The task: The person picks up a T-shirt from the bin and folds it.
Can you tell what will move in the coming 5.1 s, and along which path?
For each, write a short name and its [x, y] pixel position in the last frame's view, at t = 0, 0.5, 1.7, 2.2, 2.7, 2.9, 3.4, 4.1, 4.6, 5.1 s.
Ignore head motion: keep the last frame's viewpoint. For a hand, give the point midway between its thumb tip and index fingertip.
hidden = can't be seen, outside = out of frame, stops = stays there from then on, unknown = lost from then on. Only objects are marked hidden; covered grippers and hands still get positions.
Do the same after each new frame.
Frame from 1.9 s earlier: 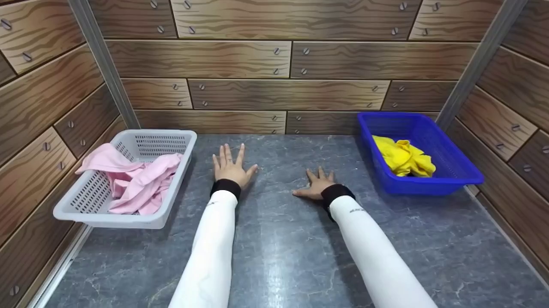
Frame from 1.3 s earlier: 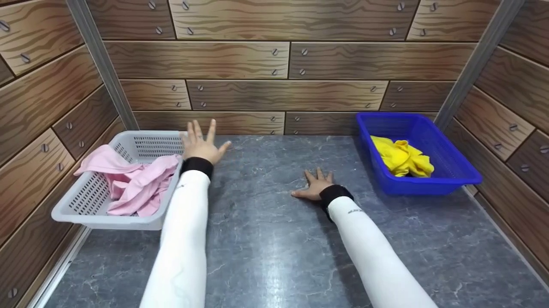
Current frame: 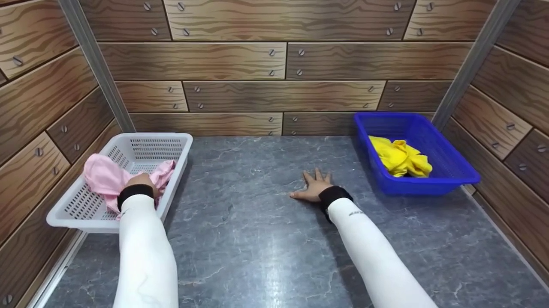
pink T-shirt: [120, 180] [148, 159] [244, 142] [258, 174] [280, 181] [286, 184] [285, 187] [287, 204] [287, 184] [287, 176]
left hand: [167, 190] [148, 154] [242, 140] [283, 181] [262, 187] [256, 191] [221, 171] [272, 184] [208, 162] [221, 144]
right hand: [305, 186] [306, 186] [303, 185] [288, 178] [318, 187] [334, 186] [363, 183] [286, 191] [357, 161] [351, 132]

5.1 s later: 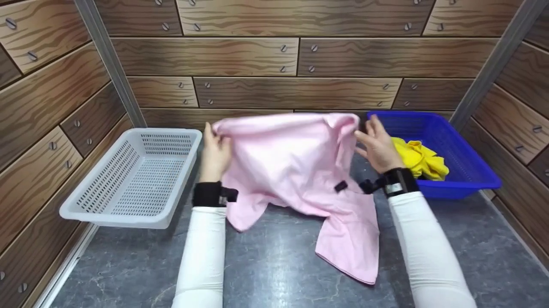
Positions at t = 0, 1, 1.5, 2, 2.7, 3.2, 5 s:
pink T-shirt: [296, 175] [293, 189] [293, 190] [293, 194] [295, 203] [296, 198] [295, 186]
left hand: [229, 141] [235, 213] [240, 223] [228, 233] [225, 247] [226, 222] [209, 206]
right hand: [364, 131] [364, 199] [350, 215] [356, 278] [378, 281] [372, 216] [390, 217]

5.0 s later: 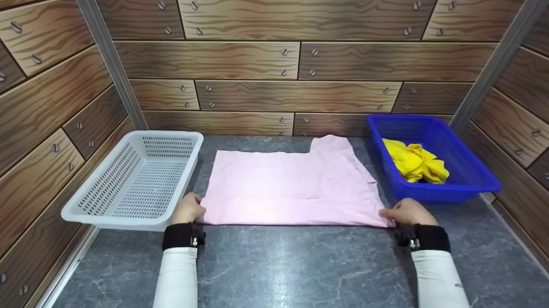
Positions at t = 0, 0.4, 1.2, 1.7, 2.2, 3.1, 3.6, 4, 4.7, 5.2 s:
pink T-shirt: [296, 188] [297, 188] [297, 189] [296, 189] [297, 194] [299, 207] [299, 207] [298, 207] [298, 206] [297, 213]
left hand: [210, 209] [211, 207] [209, 206] [240, 205] [239, 210] unknown
right hand: [391, 219] [391, 220] [394, 222] [358, 206] [359, 216] [365, 207] [355, 172] [356, 164] [354, 165] [372, 187]

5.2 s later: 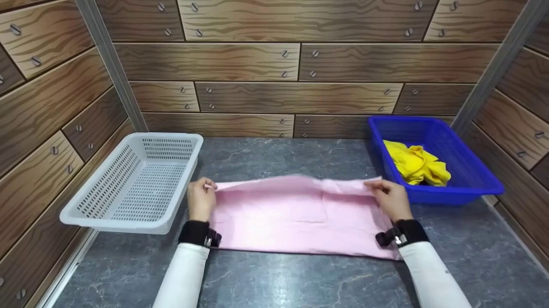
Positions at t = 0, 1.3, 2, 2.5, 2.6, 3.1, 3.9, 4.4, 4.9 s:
left hand: [223, 190] [217, 208] [217, 210] [233, 219] [233, 219] [233, 218] [231, 213] [231, 213] [219, 213]

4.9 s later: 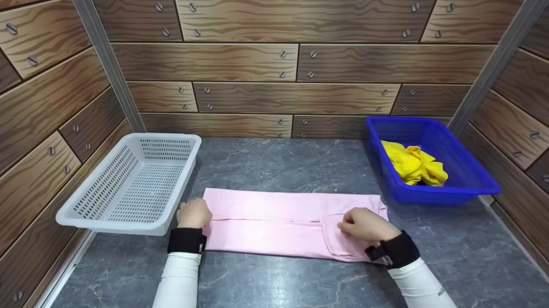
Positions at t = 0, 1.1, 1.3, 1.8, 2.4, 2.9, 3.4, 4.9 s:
pink T-shirt: [297, 224] [291, 200] [291, 200] [294, 202] [301, 203] [301, 204] [300, 203] [302, 216]
left hand: [217, 214] [241, 218] [243, 221] [269, 234] [301, 246] [299, 267] [297, 268] [299, 281]
right hand: [348, 233] [336, 197] [329, 200] [323, 186] [319, 182] [321, 204] unknown

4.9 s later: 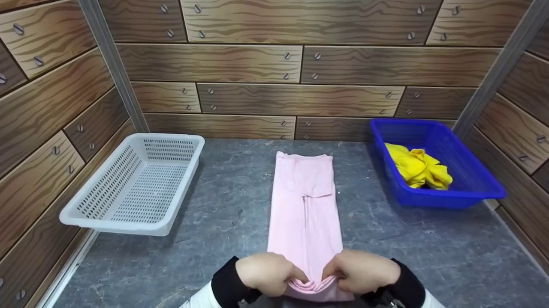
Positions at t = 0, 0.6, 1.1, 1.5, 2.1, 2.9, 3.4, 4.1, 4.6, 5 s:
pink T-shirt: [305, 218] [306, 214] [306, 202] stops
left hand: [301, 284] [300, 222] [294, 191] [287, 192] [279, 215] [279, 229] [280, 245] [310, 248] [293, 254] [287, 243]
right hand: [345, 286] [341, 232] [335, 199] [338, 199] [346, 235] [346, 247] [349, 252] [316, 249] [334, 256] [338, 255]

